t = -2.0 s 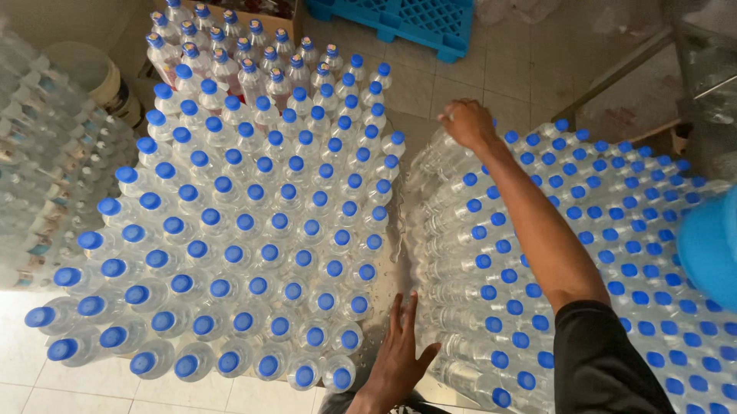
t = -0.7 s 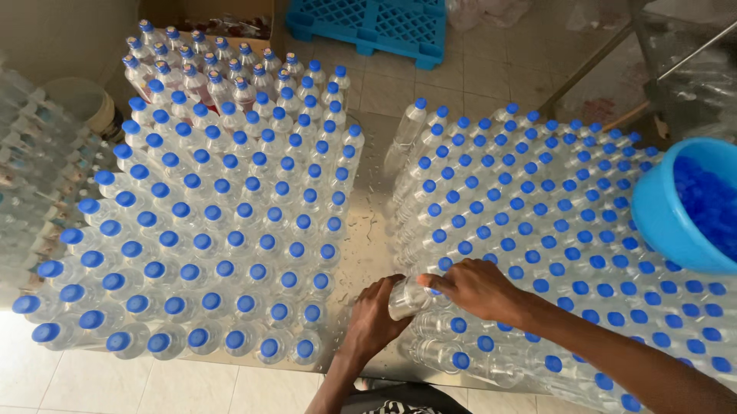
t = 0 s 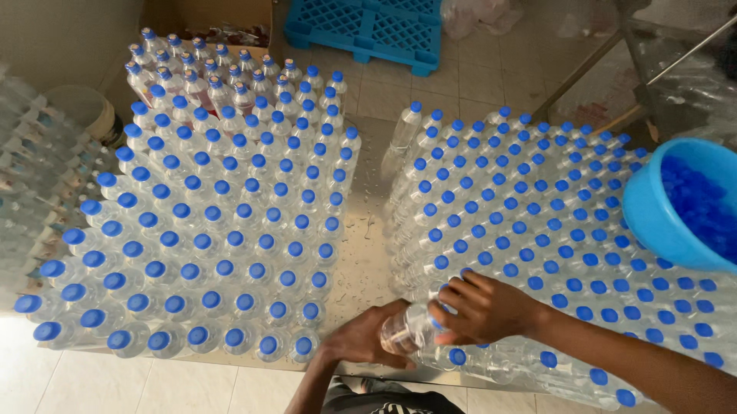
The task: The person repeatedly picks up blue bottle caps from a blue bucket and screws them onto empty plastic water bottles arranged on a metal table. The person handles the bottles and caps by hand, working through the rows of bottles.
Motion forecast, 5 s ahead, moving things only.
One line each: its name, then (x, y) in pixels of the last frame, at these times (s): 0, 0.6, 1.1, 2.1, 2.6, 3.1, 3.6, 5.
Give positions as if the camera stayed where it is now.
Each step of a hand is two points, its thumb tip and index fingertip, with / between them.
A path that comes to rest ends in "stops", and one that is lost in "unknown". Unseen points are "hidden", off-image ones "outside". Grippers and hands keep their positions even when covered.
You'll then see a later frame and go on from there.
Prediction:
clear plastic bottle with blue cap: (408, 330) (419, 294) (393, 178) (353, 126) stops
clear plastic bottle with blue cap: (404, 131) (404, 131) (404, 131) (406, 132) (381, 175) (383, 270) (375, 277) (417, 314)
left hand: (410, 367)/(414, 324) (392, 315)/(401, 278) (405, 289)/(362, 240) (371, 300)/(361, 271) (389, 285)/(368, 252) (402, 293)/(378, 272) (393, 298)/(366, 282) (421, 349)/(412, 298)
right hand: (434, 342)/(434, 306) (430, 266)/(438, 278) (395, 157)/(397, 158) (410, 105)/(420, 95) (392, 168)/(392, 154) (398, 235)/(389, 212) (432, 254)/(425, 247) (455, 308)/(445, 292)

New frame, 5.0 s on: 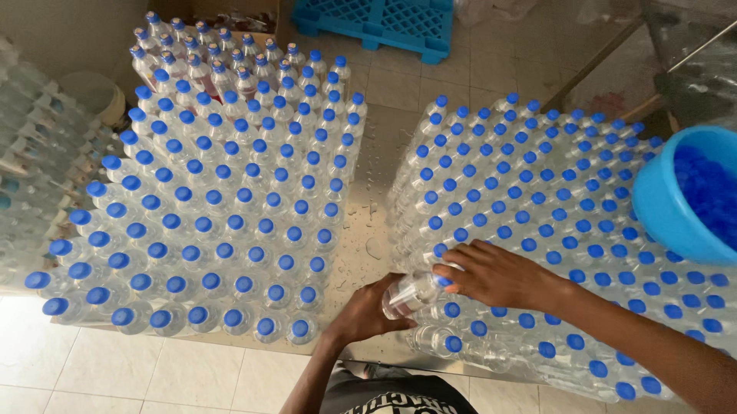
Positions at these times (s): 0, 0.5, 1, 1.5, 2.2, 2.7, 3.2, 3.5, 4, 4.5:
clear plastic bottle with blue cap: (412, 294) (444, 324) (448, 350) (430, 261) (373, 92) (354, 87) stops
clear plastic bottle with blue cap: (433, 114) (433, 114) (433, 114) (433, 114) hidden hidden (421, 122) (417, 121) (388, 177) (383, 265)
left hand: (415, 328)/(408, 279) (441, 361)/(446, 314) (425, 371)/(442, 375) (425, 297)/(414, 246) (340, 253)/(309, 219) (354, 255)/(334, 224) (356, 270)/(338, 239) (365, 278)/(349, 246) (410, 241)/(359, 193) (408, 276)/(384, 268)
right hand: (449, 289)/(439, 273) (480, 322)/(475, 292) (492, 335)/(490, 307) (442, 222)/(476, 236) (375, 80)/(382, 80) (351, 84)/(352, 85) (425, 101)/(442, 104) (423, 103)/(426, 102) (403, 164)/(392, 147) (441, 226)/(431, 196)

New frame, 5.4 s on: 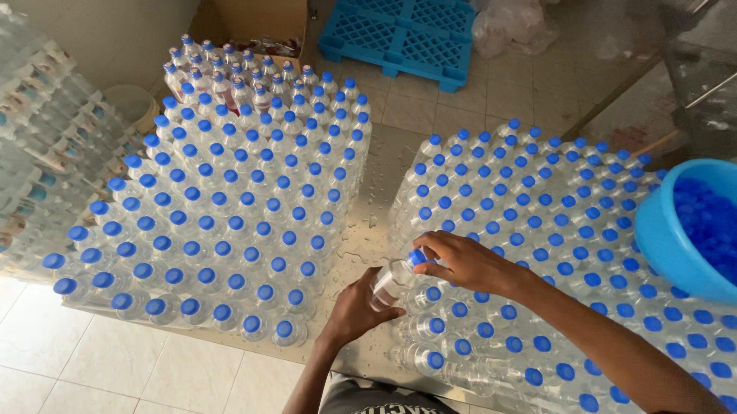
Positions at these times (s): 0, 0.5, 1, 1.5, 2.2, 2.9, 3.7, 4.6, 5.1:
clear plastic bottle with blue cap: (393, 283) (397, 312) (407, 302) (372, 272) (391, 284) (393, 339) (401, 246) (371, 100) (367, 97)
left hand: (404, 312)/(384, 271) (396, 350)/(408, 316) (411, 343)/(409, 297) (391, 285)/(378, 277) (401, 314)/(392, 284) (378, 373)/(399, 353) (404, 277)/(383, 237) unknown
right hand: (417, 270)/(416, 253) (436, 306)/(418, 292) (438, 294)/(426, 258) (441, 288)/(431, 255) (423, 270)/(412, 252) (430, 343)/(436, 311) (403, 227)/(406, 229) (364, 95)/(373, 94) (376, 97)/(387, 88)

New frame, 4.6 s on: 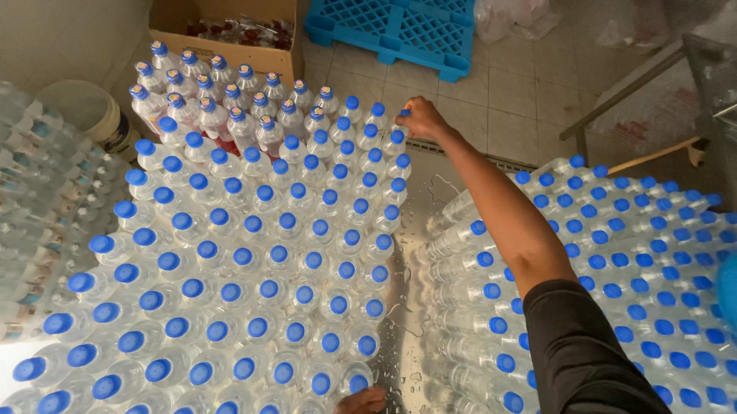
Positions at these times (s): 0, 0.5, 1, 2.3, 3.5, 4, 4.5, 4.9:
clear plastic bottle with blue cap: (479, 388) (479, 388) (479, 388) (393, 405) outside (398, 409) outside outside
right hand: (392, 121)/(401, 117) (425, 142)/(432, 124) (593, 335)/(574, 319) outside outside outside outside outside

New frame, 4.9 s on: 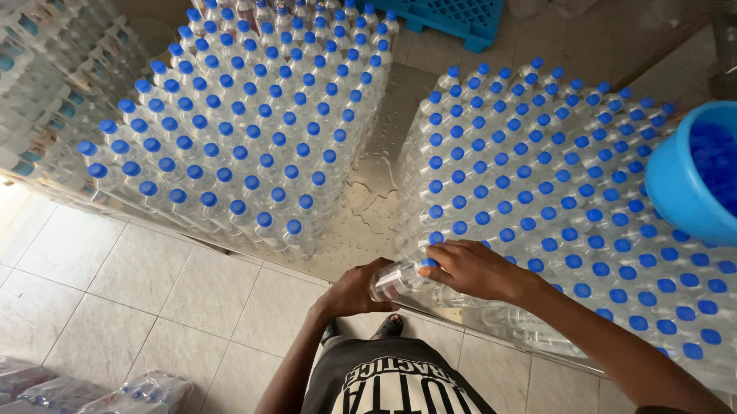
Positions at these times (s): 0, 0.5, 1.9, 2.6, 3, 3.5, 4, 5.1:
clear plastic bottle with blue cap: (397, 279) (384, 310) (326, 258) (314, 248) stops
clear plastic bottle with blue cap: (420, 243) (420, 243) (420, 243) (420, 247) (405, 267) (377, 262) (375, 255) (399, 263)
left hand: (397, 309)/(397, 265) (365, 334)/(386, 294) (337, 279)/(318, 257) (352, 283)/(357, 276) (415, 291)/(395, 237) (395, 252)/(386, 256) (393, 246)/(386, 250) (406, 292)/(399, 248)
right hand: (425, 269)/(437, 264) (417, 318)/(422, 299) (331, 254)/(339, 244) (424, 247)/(434, 229) (407, 272)/(409, 253) (435, 252)/(433, 231) (437, 272)/(433, 258) (427, 269)/(421, 239)

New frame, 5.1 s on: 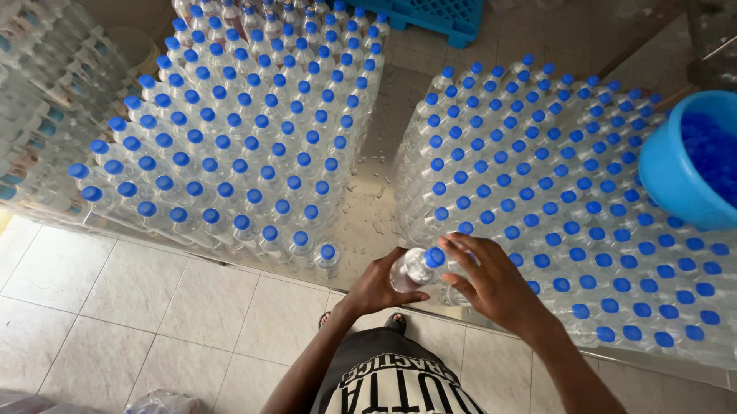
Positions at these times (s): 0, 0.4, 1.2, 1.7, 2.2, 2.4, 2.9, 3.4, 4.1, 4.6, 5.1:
clear plastic bottle with blue cap: (413, 270) (423, 294) (436, 289) (431, 308) (408, 333) (405, 319) (402, 262) (340, 232) stops
clear plastic bottle with blue cap: (425, 223) (425, 223) (425, 223) (425, 223) (425, 223) (425, 223) (425, 223) (425, 223) (424, 225) (412, 242) (381, 253)
left hand: (425, 300)/(415, 256) (428, 323)/(423, 285) (431, 311)/(429, 272) (427, 337)/(429, 299) (394, 347)/(430, 350) (405, 340)/(432, 330) (412, 287)/(389, 250) (347, 284)/(349, 281) (396, 275)/(393, 260) (432, 273)/(403, 235) (408, 257)/(392, 259)
right hand: (447, 278)/(440, 248) (449, 298)/(451, 276) (473, 297)/(470, 273) (463, 324)/(463, 290) (449, 334)/(452, 304) (446, 278)/(460, 298) (405, 249)/(404, 247) (334, 225)/(343, 217) (434, 228)/(439, 211) (423, 232)/(421, 212) (465, 254)/(461, 235)

